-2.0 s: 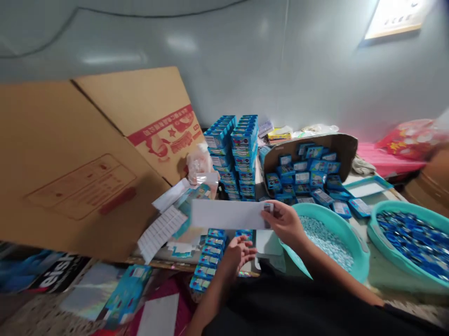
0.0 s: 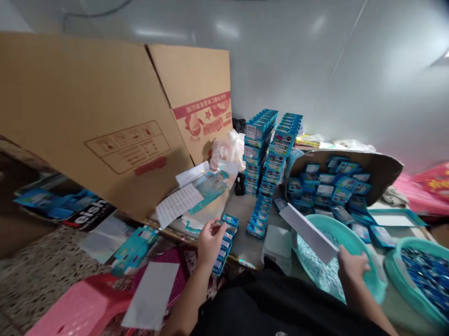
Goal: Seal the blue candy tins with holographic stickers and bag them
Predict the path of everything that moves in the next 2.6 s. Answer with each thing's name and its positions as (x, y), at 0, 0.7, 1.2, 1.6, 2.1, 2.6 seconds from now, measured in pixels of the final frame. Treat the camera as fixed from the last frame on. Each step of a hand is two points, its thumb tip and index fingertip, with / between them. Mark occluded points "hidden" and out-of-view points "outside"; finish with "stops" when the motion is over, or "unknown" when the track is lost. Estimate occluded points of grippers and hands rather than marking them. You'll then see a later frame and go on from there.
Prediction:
small holographic sticker: (219, 224) (228, 216) (234, 219) stops
left hand: (226, 223)/(220, 218) (227, 213)/(227, 216) (233, 215)/(232, 218) (233, 217)/(232, 220) (232, 218)/(231, 214) (193, 244)/(196, 242)

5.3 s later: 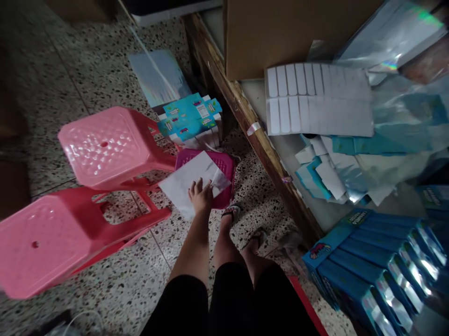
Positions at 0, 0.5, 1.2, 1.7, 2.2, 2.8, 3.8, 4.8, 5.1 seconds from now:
clear plastic bag: (210, 182) (223, 221) hidden hidden hidden hidden hidden hidden hidden

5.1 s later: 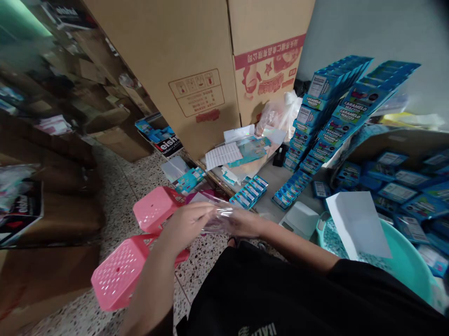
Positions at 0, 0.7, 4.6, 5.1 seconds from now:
clear plastic bag: (216, 215) (197, 211) hidden (250, 140)
left hand: (212, 212)/(219, 212) (179, 208)/(182, 211) unknown
right hand: (216, 227)/(210, 226) (249, 207)/(247, 218) unknown

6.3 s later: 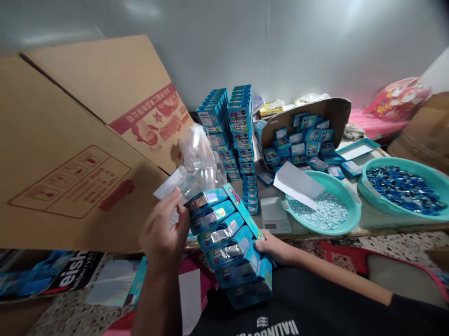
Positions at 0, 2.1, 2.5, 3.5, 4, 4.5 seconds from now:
tray of six blue candy tins: (228, 245) (227, 244) (230, 242) (246, 252) (255, 230) (260, 221)
clear plastic bag: hidden (187, 164) (201, 180) (222, 193) (247, 208) (256, 207)
right hand: (256, 245)/(235, 245) (253, 256)/(235, 245) (260, 255)/(240, 241) (266, 224)/(263, 197) (259, 203)/(252, 198) (262, 205)/(256, 198)

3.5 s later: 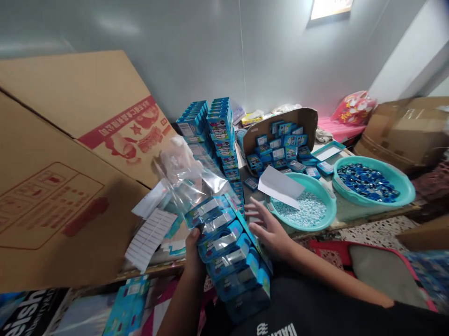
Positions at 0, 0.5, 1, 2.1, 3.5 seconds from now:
tray of six blue candy tins: (230, 257) (241, 235) (246, 225) (238, 208) (239, 209)
clear plastic bag: (203, 201) (233, 213) (242, 212) (229, 197) (234, 201)
right hand: (248, 226)/(245, 200) (243, 208)/(237, 203) (247, 209)/(242, 203) (239, 193)/(232, 189) (242, 196)/(237, 197)

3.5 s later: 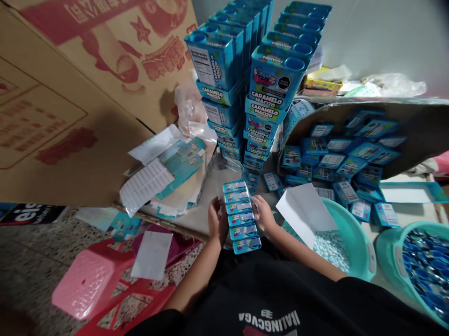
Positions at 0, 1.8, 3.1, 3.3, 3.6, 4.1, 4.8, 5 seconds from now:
tray of six blue candy tins: (241, 217) (240, 227) (237, 216) (236, 219) (239, 220) (240, 217) (229, 203) (232, 204)
clear plastic bag: (239, 203) (239, 215) (237, 214) (236, 217) (239, 220) (240, 217) (229, 203) (232, 204)
left hand: (224, 204)/(220, 198) (231, 241)/(232, 241) (230, 231)/(231, 235) (232, 237)/(230, 233) (231, 249)/(224, 234) (241, 257)/(236, 234) (234, 240)/(229, 233) (236, 238)/(229, 222)
right hand: (251, 202)/(244, 200) (256, 242)/(253, 247) (250, 234)/(246, 234) (251, 235)/(246, 233) (254, 253)/(249, 226) (247, 244)/(242, 225) (247, 232)/(247, 222) (247, 231)/(251, 228)

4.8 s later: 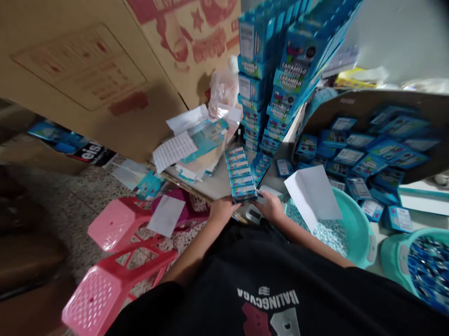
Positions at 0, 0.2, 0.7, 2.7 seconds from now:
tray of six blue candy tins: (241, 175) (243, 177) (243, 174) outside
clear plastic bag: (241, 175) (243, 177) (243, 174) outside
left hand: (240, 206)/(236, 200) (241, 205)/(238, 191) (240, 205)/(235, 200) outside
right hand: (252, 202)/(254, 195) (253, 202)/(256, 201) (255, 202)/(256, 202) outside

